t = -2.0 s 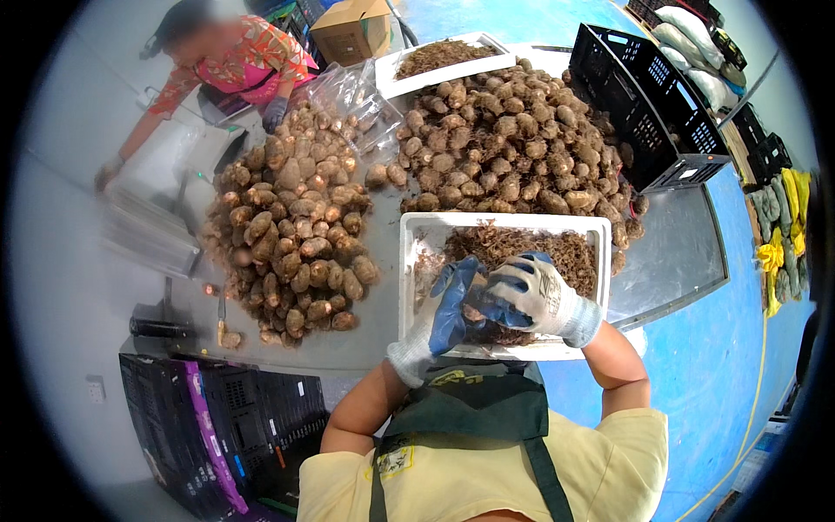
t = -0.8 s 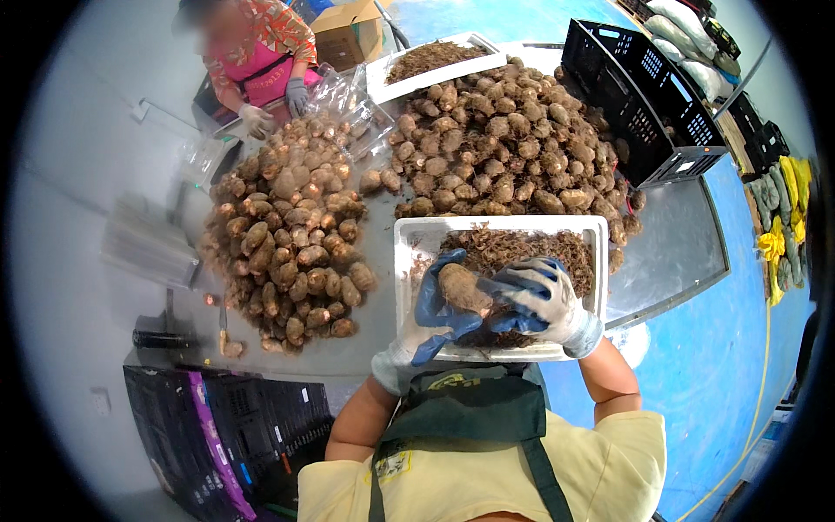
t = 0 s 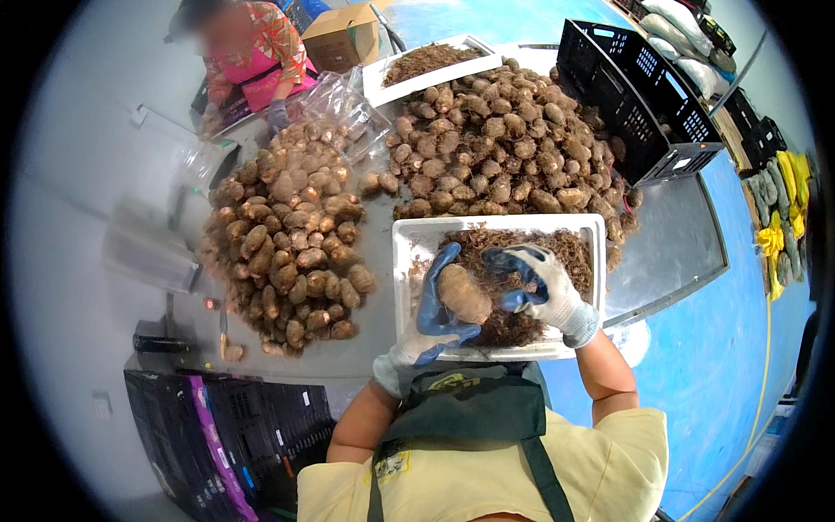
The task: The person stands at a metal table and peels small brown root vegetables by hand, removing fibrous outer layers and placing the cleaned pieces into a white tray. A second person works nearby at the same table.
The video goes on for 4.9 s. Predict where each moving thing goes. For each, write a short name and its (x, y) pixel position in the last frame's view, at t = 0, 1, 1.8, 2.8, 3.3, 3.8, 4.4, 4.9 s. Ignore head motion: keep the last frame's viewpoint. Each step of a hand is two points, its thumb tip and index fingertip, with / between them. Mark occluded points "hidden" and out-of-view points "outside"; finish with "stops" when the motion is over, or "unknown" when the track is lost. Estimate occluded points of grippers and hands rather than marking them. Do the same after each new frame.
oblong brown taro root: (463, 294) (459, 288) (464, 292) (466, 291) (458, 287) (455, 287) (253, 288) (249, 292)
left hand: (485, 333)/(450, 251) (473, 316)/(454, 255) (459, 308)/(460, 266) (458, 306)/(462, 268) (456, 308)/(457, 270) (452, 300)/(463, 271) (266, 295)/(253, 292) (261, 302)/(242, 304)
right hand: (509, 299)/(508, 254) (494, 319)/(485, 277) (512, 283)/(511, 249) (500, 306)/(498, 271) (491, 320)/(487, 284) (494, 303)/(487, 263) (524, 275)/(524, 250) (446, 177)/(444, 154)

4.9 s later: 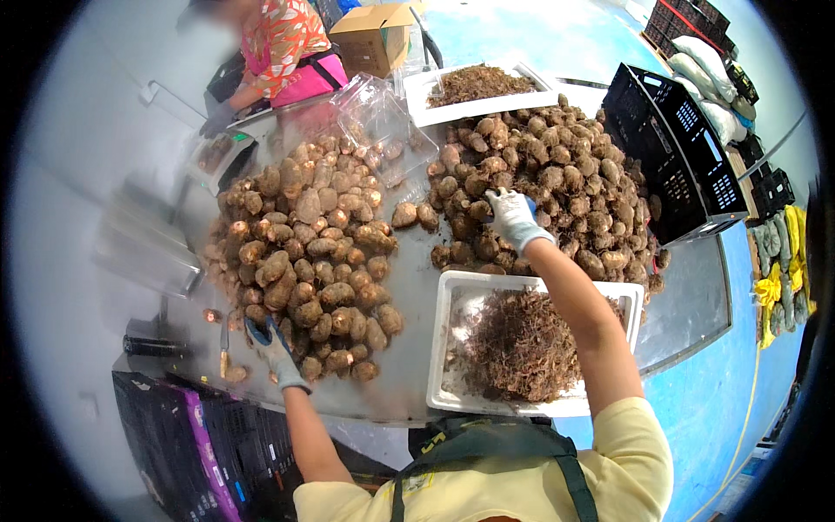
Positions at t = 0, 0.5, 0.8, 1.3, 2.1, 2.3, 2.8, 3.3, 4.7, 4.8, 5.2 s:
small hairy taro root: (480, 211) (471, 230) (502, 302) (513, 344) (507, 362) (517, 377) (514, 377) (517, 371) (520, 373) stops
left hand: (269, 327)/(248, 325) (324, 328)/(292, 312) (461, 331)/(471, 304) (514, 361)/(513, 327) (498, 365)/(506, 342) (504, 368)/(519, 353) (512, 372)/(528, 361) (520, 372)/(525, 351) (521, 375)/(530, 348) (518, 370)/(531, 347) (516, 378)/(526, 364)
right hand: (490, 220)/(489, 194) (484, 251)/(480, 212) (504, 327)/(507, 281) (535, 365)/(538, 344) (540, 385)/(537, 369) (545, 368)/(552, 339) (548, 395)/(540, 376) (544, 393)/(547, 355) (553, 388)/(556, 357) (549, 390)/(549, 367) (555, 393)/(555, 362)

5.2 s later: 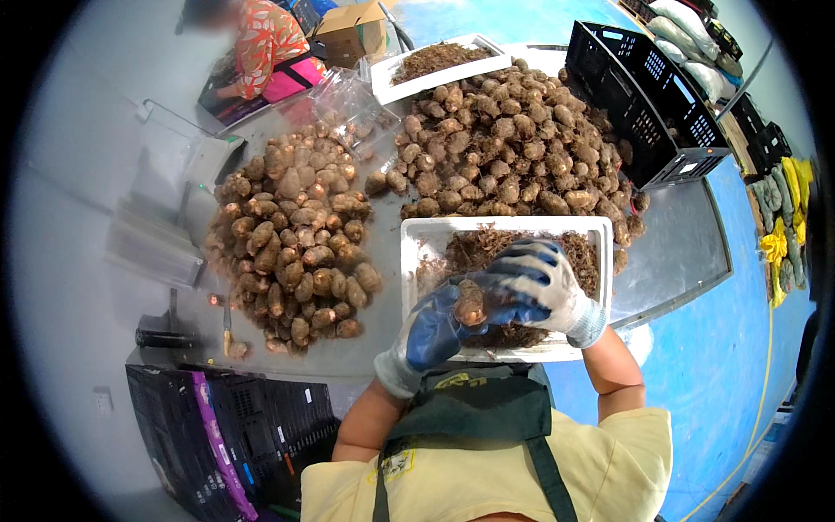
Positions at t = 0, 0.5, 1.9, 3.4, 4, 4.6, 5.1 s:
small hairy taro root: (470, 303) (477, 314) (473, 277) (469, 294) (476, 295) (472, 298) (471, 301)
left hand: (467, 302)/(480, 291) (480, 308)/(491, 291) (459, 293)/(464, 258) (479, 312)/(462, 264) (489, 313)/(470, 265) (487, 312)/(472, 269) (481, 315)/(471, 273)
right hand: (509, 317)/(498, 278) (514, 322)/(494, 299) (497, 310)/(501, 279) (507, 293)/(518, 257) (500, 295)/(502, 265) (510, 287)/(514, 259) (502, 313)/(503, 276)

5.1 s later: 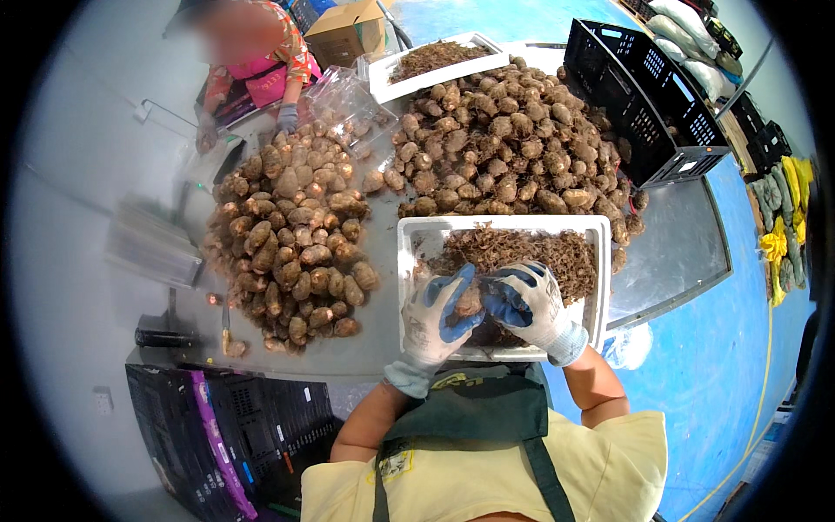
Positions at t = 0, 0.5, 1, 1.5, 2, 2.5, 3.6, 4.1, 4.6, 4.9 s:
small hairy taro root: (467, 300) (470, 297) (476, 297) (476, 300) (418, 288) (289, 306) hidden hidden hidden hidden
plump brown taro root: hidden hidden hidden hidden hidden hidden (468, 184) (467, 234) (472, 278) (468, 286)
left hand: (477, 314)/(467, 272) (479, 319)/(459, 283) (479, 327)/(459, 280) (484, 328)/(459, 282) (433, 302)/(409, 272) (302, 308)/(275, 300) (433, 262)/(424, 229) (466, 265)/(456, 235) (473, 304)/(457, 262) (478, 313)/(456, 269)
right hand: (498, 312)/(499, 275) (497, 318)/(496, 284) (482, 328)/(491, 283) (485, 328)/(491, 286) (510, 296)/(512, 270) (488, 238)/(492, 211) (480, 172)/(473, 163) (481, 261)/(484, 214) (513, 276)/(518, 256) (505, 307)/(502, 270)

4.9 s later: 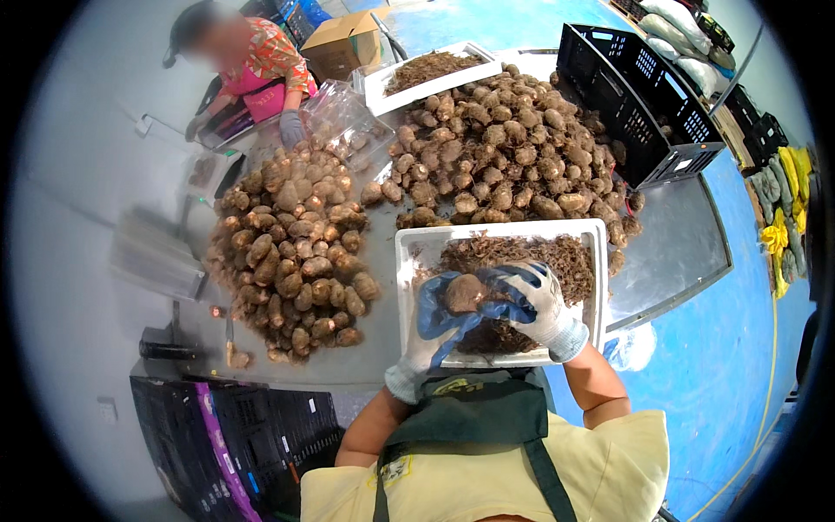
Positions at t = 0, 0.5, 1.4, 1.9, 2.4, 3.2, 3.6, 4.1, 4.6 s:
plump brown taro root: (465, 294) (468, 314) (472, 321) (470, 326) (467, 315) (473, 313) (469, 313) (468, 305) (470, 301)
left hand: (475, 320)/(453, 277) (467, 330)/(463, 285) (465, 323)/(477, 293) (468, 320)/(478, 296) (458, 313)/(470, 290) (472, 317)/(478, 287) (471, 322)/(478, 288) (465, 321)/(469, 276) (467, 318)/(468, 274)
right hand: (502, 313)/(498, 277) (503, 298)/(514, 261) (515, 293)/(513, 251) (508, 332)/(490, 307) (524, 309)/(506, 263) (525, 311)/(507, 279) (529, 303)/(521, 255) (518, 307)/(516, 264) (508, 313)/(504, 266)

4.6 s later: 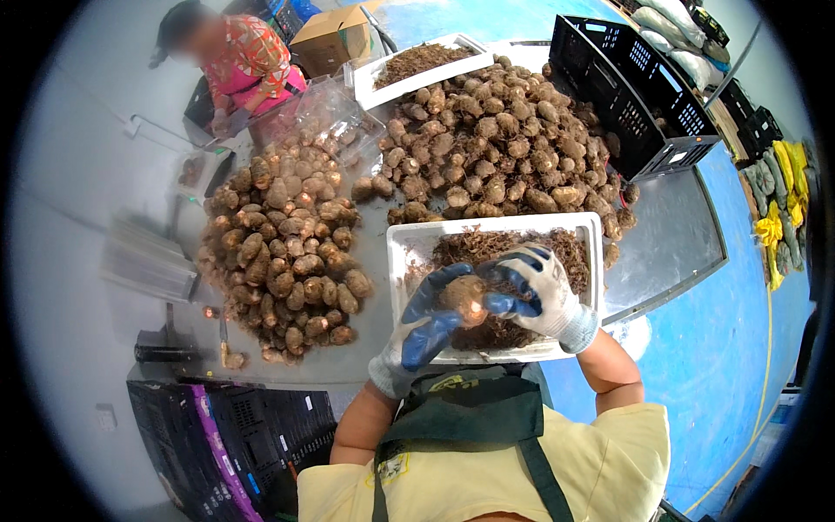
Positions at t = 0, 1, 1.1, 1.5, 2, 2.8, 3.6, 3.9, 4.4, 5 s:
plump brown taro root: (465, 299) (461, 286) (460, 289) (467, 296) (462, 289) (453, 285) (448, 289) (454, 296) (454, 294) (456, 285)
left hand: (462, 317)/(462, 271) (458, 309)/(456, 263) (460, 312)/(456, 264) (463, 317)/(459, 267) (460, 311)/(455, 262) (453, 300)/(448, 263) (454, 312)/(447, 265) (456, 325)/(445, 270) (463, 310)/(455, 271) (458, 307)/(443, 260)
right hand: (504, 310)/(498, 262) (486, 316)/(491, 274) (486, 319)/(487, 283) (505, 294)/(512, 258) (496, 309)/(501, 273) (498, 285)/(507, 250) (474, 315)/(477, 281) (498, 285)/(506, 248) (502, 276)/(507, 240) (481, 327)/(490, 279)

